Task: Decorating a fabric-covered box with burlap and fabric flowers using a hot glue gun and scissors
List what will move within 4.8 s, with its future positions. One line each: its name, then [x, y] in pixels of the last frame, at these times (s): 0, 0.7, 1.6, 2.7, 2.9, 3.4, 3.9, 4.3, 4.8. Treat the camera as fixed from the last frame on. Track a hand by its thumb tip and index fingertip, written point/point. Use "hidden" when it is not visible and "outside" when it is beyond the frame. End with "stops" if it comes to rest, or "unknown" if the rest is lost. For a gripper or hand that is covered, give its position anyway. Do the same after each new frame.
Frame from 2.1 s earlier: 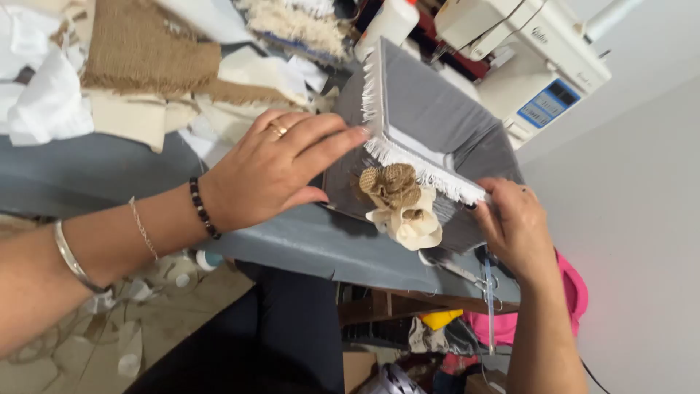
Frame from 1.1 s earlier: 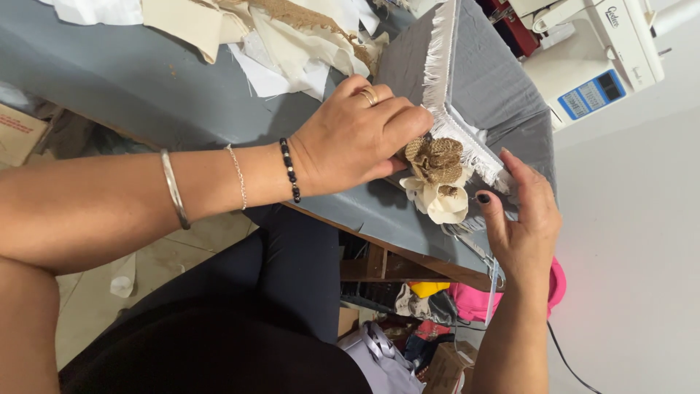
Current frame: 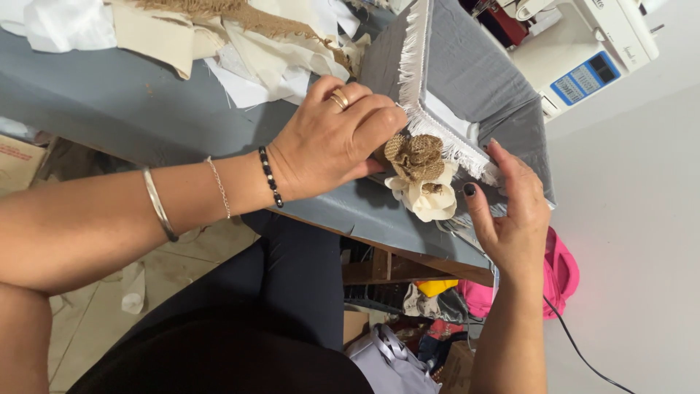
large frayed burlap sheet: [224, 9] [224, 9] [224, 9] [224, 9] [224, 9] [224, 9] outside outside [263, 43]
left hand: [368, 152]/[396, 117] [391, 183]/[393, 116] [360, 346]/[370, 336] [342, 346]/[330, 355] [341, 328]/[304, 358] [239, 193]/[209, 217] [310, 67]/[256, 36] [280, 32]/[279, 34] [310, 188]/[304, 188]
right hand: [472, 187]/[494, 148] [478, 187]/[500, 145] [368, 336]/[352, 341] [346, 342]/[332, 351] [342, 350]/[331, 356] [320, 311]/[300, 320] [329, 317]/[322, 338] [303, 293]/[285, 290] [328, 327]/[333, 318]

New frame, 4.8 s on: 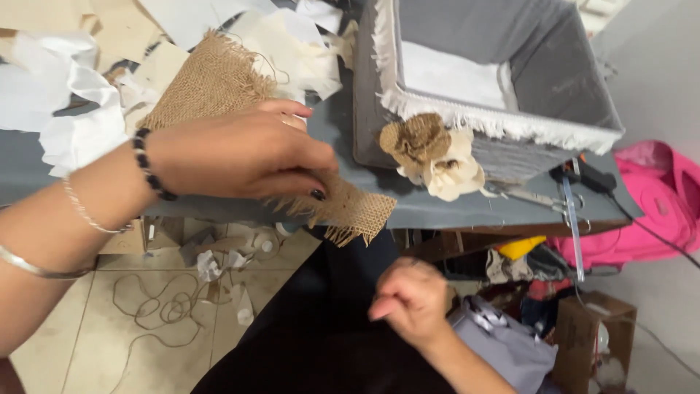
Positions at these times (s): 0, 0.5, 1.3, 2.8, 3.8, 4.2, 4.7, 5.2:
large frayed burlap sheet: [213, 93] [251, 115] [267, 119] [240, 117] [264, 100] [278, 109] [190, 108] [139, 110]
metal scissors: [541, 201] [541, 201] [541, 201] [541, 201] [541, 201] [554, 211] [474, 268] [290, 192]
left hand: [318, 193]/[315, 194] [357, 209]/[348, 204] [380, 182]/[339, 177] [325, 202]/[310, 207] [245, 106]/[251, 104] [254, 107]/[260, 98] [273, 96]/[286, 100] [251, 100]/[256, 112]
right hand: [373, 313]/[384, 302] [384, 227]/[388, 213] [435, 191]/[441, 182] [449, 235]/[446, 230] [596, 227]/[584, 205] [576, 240]/[573, 209] [472, 316]/[481, 279] [299, 231]/[314, 225]

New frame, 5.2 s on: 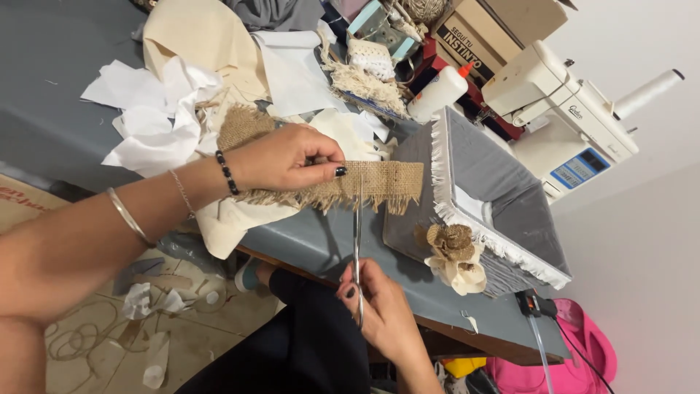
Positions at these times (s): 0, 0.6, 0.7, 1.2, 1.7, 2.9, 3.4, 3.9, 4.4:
large frayed burlap sheet: [257, 148] [237, 140] [233, 138] [249, 139] [260, 69] hidden hidden [266, 117] [266, 117]
metal scissors: [358, 250] [347, 224] [349, 225] [349, 220] [403, 312] [475, 370] [462, 362] [461, 357] [393, 354]
small fringed burlap piece: hidden hidden hidden hidden [340, 192] [377, 369] [383, 362] [396, 330] [379, 276]
left hand: [337, 171]/[334, 179] [331, 169]/[326, 173] [332, 170]/[323, 175] [329, 181]/[321, 186] [327, 130]/[320, 134] [394, 362]/[379, 368] [393, 346]/[403, 335] [385, 354]/[400, 352] [367, 303]/[381, 281]
right hand: [344, 284]/[344, 284] [343, 261]/[350, 269] [346, 260]/[357, 271] [342, 254]/[356, 265] [403, 362]/[375, 355] [393, 371]/[398, 366] [390, 368]/[392, 363] [402, 363]/[406, 364] outside/[354, 363]

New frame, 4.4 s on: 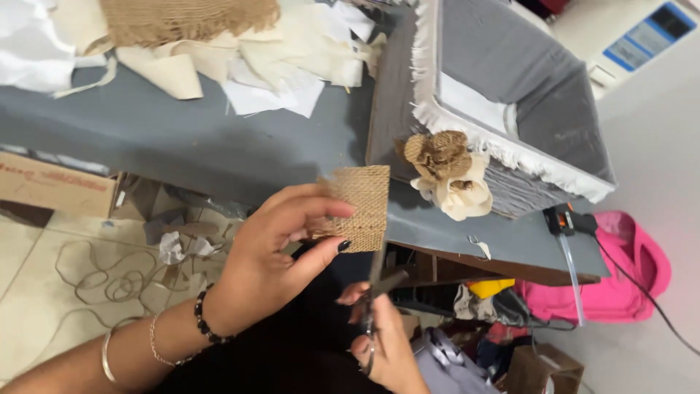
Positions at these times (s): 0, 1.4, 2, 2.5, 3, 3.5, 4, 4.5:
metal scissors: [374, 293] [348, 241] [317, 129] [300, 125] [286, 118] [279, 123] stops
small fringed burlap piece: [357, 208] [333, 159] [303, 94] [260, 99] [239, 115] [290, 208] [401, 238] [399, 237]
left hand: [337, 240]/[349, 213] [310, 198]/[314, 164] [287, 128]/[288, 81] [254, 123]/[255, 82] [225, 147]/[224, 101] [261, 279]/[285, 213] [378, 262]/[378, 213] [400, 229]/[406, 223]
right hand: [360, 340]/[347, 300] [338, 284]/[351, 281] [310, 154]/[318, 179] [293, 155]/[315, 178] [278, 160]/[304, 174] [339, 189]/[318, 162] [432, 255]/[431, 244] [416, 247]/[415, 237]

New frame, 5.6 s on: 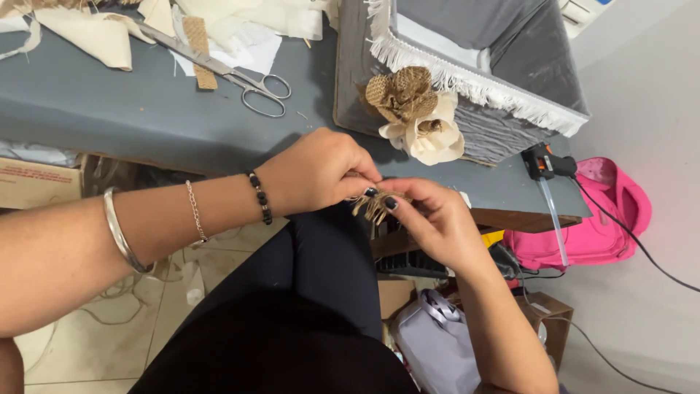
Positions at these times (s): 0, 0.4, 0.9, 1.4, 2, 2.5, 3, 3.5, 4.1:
small fringed burlap piece: [373, 202] [394, 188] [397, 198] [401, 191] [396, 144] [394, 137] [401, 155] [365, 245] [348, 266]
left hand: [374, 184]/[376, 183] [390, 177]/[387, 178] [397, 182]/[386, 188] [397, 180]/[395, 179] [378, 134]/[373, 134] [370, 119]/[374, 125] [382, 148]/[379, 149] [361, 255]/[364, 218] [345, 267]/[352, 264]
right hand: [387, 203]/[378, 189] [405, 183]/[407, 174] [419, 192]/[410, 188] [415, 191]/[410, 186] [422, 146]/[432, 143] [435, 144]/[438, 143] [434, 158]/[439, 165] [390, 253]/[397, 246] [370, 273]/[371, 269]

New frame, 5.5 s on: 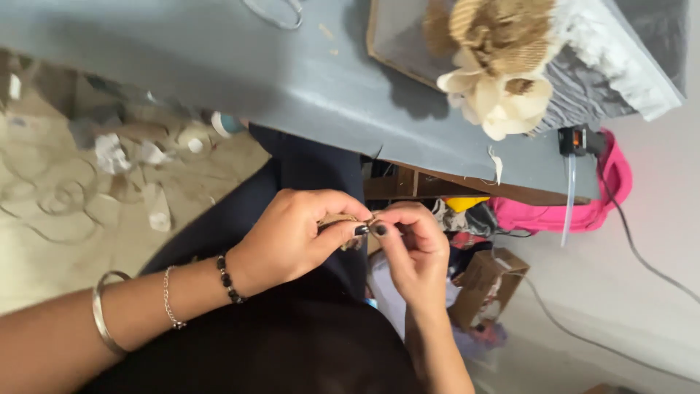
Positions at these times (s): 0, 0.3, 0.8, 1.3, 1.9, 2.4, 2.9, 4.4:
small fringed burlap piece: [355, 230] [354, 216] [380, 242] [370, 254] [360, 254] [391, 240] [388, 249] [388, 242]
left hand: [358, 228]/[369, 221] [367, 228]/[364, 201] [361, 228]/[371, 218] [362, 245]/[368, 236] [355, 239]/[350, 238] [380, 232]/[394, 217] [384, 240]/[394, 229] [376, 236]/[384, 233]
right hand: [378, 222]/[380, 217] [370, 230]/[376, 211] [370, 246]/[378, 228] [371, 249]/[375, 239] [367, 251]/[365, 241] [399, 244]/[394, 226] [380, 251]/[389, 237] [377, 241]/[382, 228]

